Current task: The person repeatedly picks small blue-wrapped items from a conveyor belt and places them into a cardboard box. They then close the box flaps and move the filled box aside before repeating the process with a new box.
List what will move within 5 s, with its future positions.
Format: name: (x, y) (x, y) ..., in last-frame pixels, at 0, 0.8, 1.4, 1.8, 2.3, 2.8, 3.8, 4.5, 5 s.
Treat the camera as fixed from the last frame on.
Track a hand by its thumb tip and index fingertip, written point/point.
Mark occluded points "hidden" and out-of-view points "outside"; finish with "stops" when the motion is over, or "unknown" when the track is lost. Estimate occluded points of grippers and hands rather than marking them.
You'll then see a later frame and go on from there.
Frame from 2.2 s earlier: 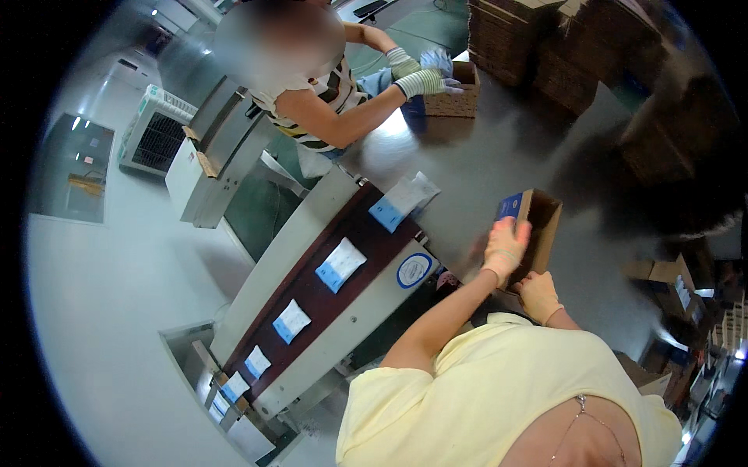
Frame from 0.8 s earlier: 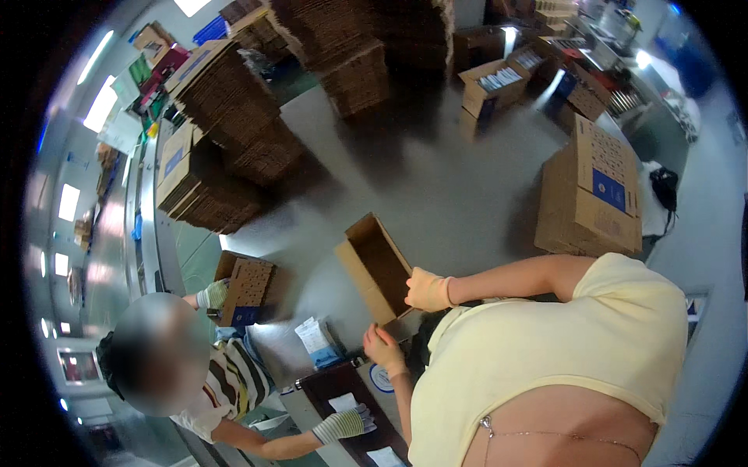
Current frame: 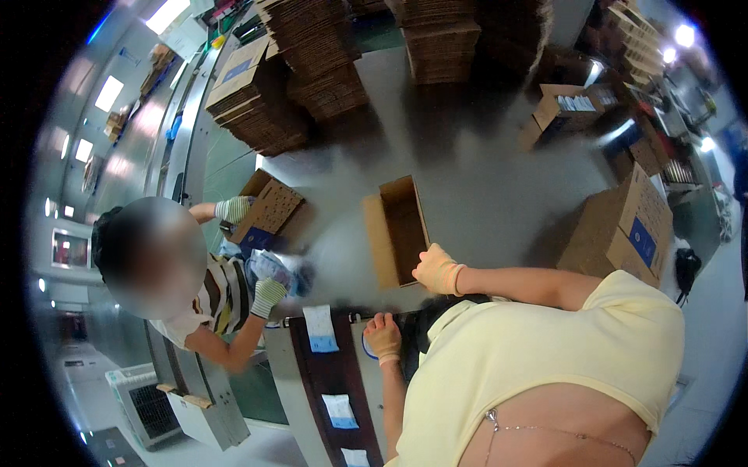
brown cardboard box with blue label: (397, 232) (415, 236) (415, 240) (428, 239) (419, 236) (403, 228) (390, 209) (380, 230) (404, 246)
bunch of blue and white packets: hidden (330, 292) (330, 292) (330, 292) (327, 284) (350, 268) (418, 222) (408, 256) (414, 259)
left hand: (391, 323)/(388, 317) (398, 322)/(396, 320) (398, 324)/(395, 318) (337, 418)/(320, 412) (321, 289)/(315, 292) (376, 255)/(375, 249) (404, 235)/(396, 218) (402, 231)/(398, 228) (360, 300)/(352, 288)
right hand: (431, 282)/(431, 277) (444, 286)/(445, 277) (446, 289)/(445, 280) (456, 290)/(456, 281) (451, 285)/(449, 281) (444, 271)/(440, 267) (415, 263)/(410, 260) (419, 281)/(422, 276) (442, 282)/(438, 282)

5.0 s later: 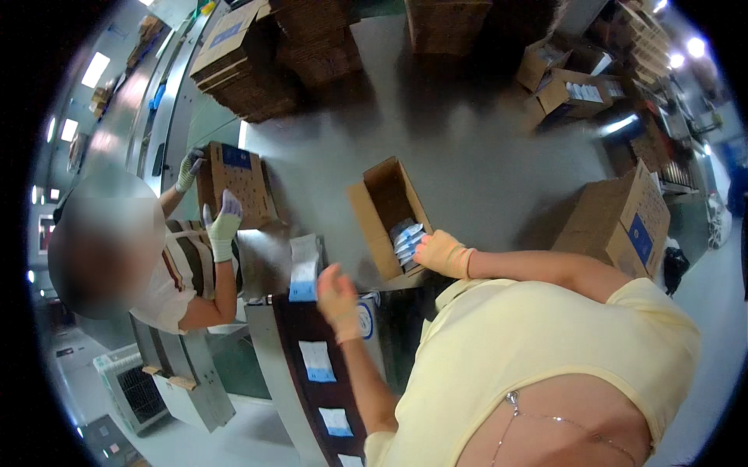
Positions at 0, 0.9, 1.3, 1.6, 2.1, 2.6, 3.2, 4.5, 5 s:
brown cardboard box with blue label: (390, 221) (384, 218) (388, 197) (373, 195) (383, 205) (375, 212) (383, 222) (404, 189) (405, 180)
bunch of blue and white packets: (306, 259) (310, 227) (312, 207) (376, 202) (408, 193) stops
bunch of blue and white packets: hidden hidden hidden (305, 266) (305, 266) (305, 266) (305, 266) (331, 219) (355, 230)
left hand: (345, 279)/(336, 266) (353, 239)/(350, 231) (323, 218)/(311, 198) (379, 221)/(355, 198) (354, 228)/(336, 194) (397, 214)/(392, 213) (261, 313)/(254, 310) (334, 230)/(324, 228) (343, 238)/(355, 250)
right hand: (430, 259)/(426, 259) (422, 262)/(423, 260) (414, 253)/(415, 251) (405, 255)/(404, 253) (407, 258)/(405, 255) (414, 264)/(411, 261) (423, 265)/(423, 264) (434, 247)/(429, 242) (427, 240)/(424, 236)

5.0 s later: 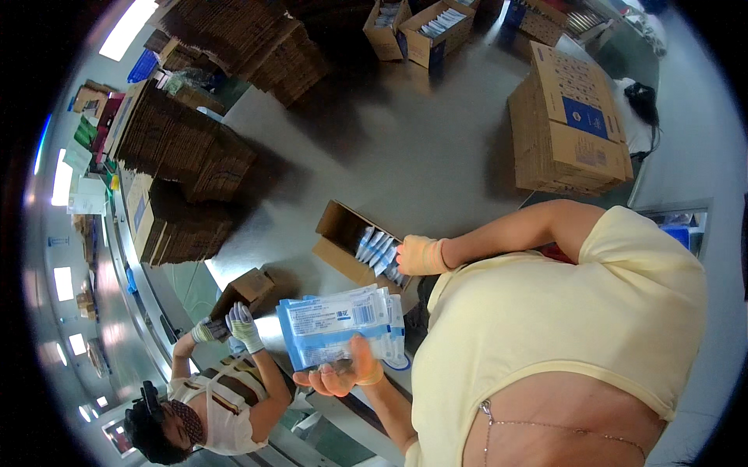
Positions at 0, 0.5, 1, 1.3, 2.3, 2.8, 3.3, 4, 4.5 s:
brown cardboard box with blue label: (360, 249) (356, 242) (371, 251) (364, 244) (511, 28) stops
bunch of blue and white packets: (341, 328) (348, 312) (328, 243) (345, 234) hidden hidden hidden hidden hidden
brown cardboard box with blue label: (580, 112) (580, 112) (580, 112) (580, 112) (580, 112) (555, 70) (336, 112) (371, 238) (382, 276)
left hand: (342, 328)/(354, 336) (362, 313)/(350, 315) (344, 238)/(332, 231) (356, 248)/(317, 234) (438, 151)/(433, 139) (504, 108)/(495, 78) (343, 154)/(366, 154) (384, 264)/(400, 245) (361, 302)/(341, 308)
right hand: (419, 266)/(415, 265) (417, 268)/(413, 265) (418, 269)/(411, 268) (414, 273)/(411, 270) (488, 64)/(497, 53) (575, 99)/(596, 109) (385, 133)/(394, 90) (361, 274)/(323, 230) (436, 282)/(416, 278)

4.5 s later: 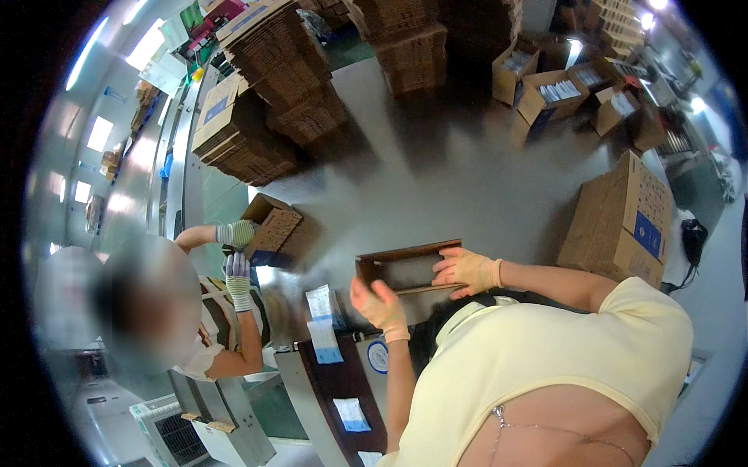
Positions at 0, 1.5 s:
brown cardboard box with blue label: (409, 267) (396, 255)
left hand: (377, 283)/(356, 279) (384, 272)/(390, 272)

